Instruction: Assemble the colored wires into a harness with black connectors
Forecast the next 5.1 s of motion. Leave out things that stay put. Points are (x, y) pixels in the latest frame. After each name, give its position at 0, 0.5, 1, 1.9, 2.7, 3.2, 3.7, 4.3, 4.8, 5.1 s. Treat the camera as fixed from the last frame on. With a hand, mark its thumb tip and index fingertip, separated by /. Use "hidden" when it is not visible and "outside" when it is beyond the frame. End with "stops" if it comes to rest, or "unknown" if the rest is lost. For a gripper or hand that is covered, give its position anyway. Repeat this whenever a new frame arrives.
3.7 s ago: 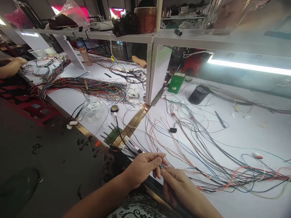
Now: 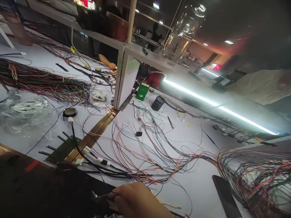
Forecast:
colored wire harness: (155, 173) (149, 174) (143, 176) (127, 164) (128, 163) (124, 163) (121, 164) (126, 167) (119, 168) (127, 165)

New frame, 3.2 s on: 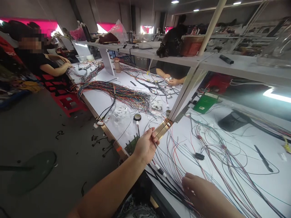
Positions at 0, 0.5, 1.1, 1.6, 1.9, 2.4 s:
colored wire harness: (189, 185) (188, 185) (190, 190) (189, 189) (199, 192) (196, 200)
left hand: (151, 130)/(153, 129) (147, 133)/(150, 131) (133, 145)/(137, 147) (139, 146)/(146, 147) (143, 144)/(150, 144) (129, 140)/(133, 134)
right hand: (186, 186)/(190, 197) (196, 193)/(204, 207) (175, 133)/(176, 134) (180, 130)/(179, 135) (169, 189)/(173, 198) (209, 183)/(207, 182)

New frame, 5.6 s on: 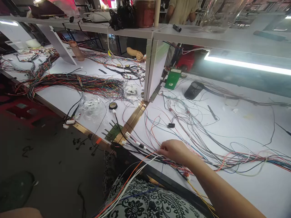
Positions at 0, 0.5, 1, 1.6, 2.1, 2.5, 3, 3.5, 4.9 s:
colored wire harness: (191, 163) (191, 161) (188, 163) (194, 158) (188, 163) (186, 162) (179, 157) (176, 156) (171, 154)
right hand: (160, 151)/(163, 153) (165, 152)/(163, 149) (180, 132)/(175, 134) (162, 154)/(159, 147) (181, 140)/(185, 151) (156, 141)/(153, 141) (162, 127)/(161, 124) (181, 118)/(180, 118) (156, 171)/(158, 174)

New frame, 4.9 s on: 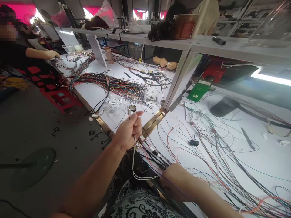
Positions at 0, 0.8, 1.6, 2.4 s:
colored wire harness: (193, 176) (193, 174) (186, 173) (188, 170)
left hand: (137, 115)/(142, 114) (148, 142)/(153, 148) (121, 129)/(124, 129) (127, 141)/(131, 148)
right hand: (170, 187)/(171, 192) (196, 134)/(193, 137) (199, 194)/(201, 201) (146, 131)/(148, 132)

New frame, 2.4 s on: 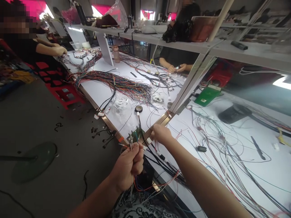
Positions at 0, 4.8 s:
colored wire harness: (200, 179) (213, 189)
right hand: (153, 133)/(154, 134) outside

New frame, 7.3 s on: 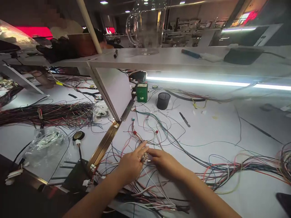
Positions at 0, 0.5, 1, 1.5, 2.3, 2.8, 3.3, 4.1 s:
colored wire harness: (161, 179) (159, 183) (154, 180) (157, 176) (160, 178) (166, 174) (153, 201) (157, 179)
left hand: (142, 159)/(149, 147) (139, 160)/(139, 154) (114, 145)/(116, 144) (121, 144)/(127, 137) (133, 151)/(139, 142) (132, 150)/(138, 142) (94, 147)/(104, 137) (105, 135)/(109, 137)
right hand: (155, 159)/(146, 156) (161, 156)/(157, 154) (159, 161)/(154, 162) (158, 136)/(155, 132) (178, 121)/(173, 123) unknown

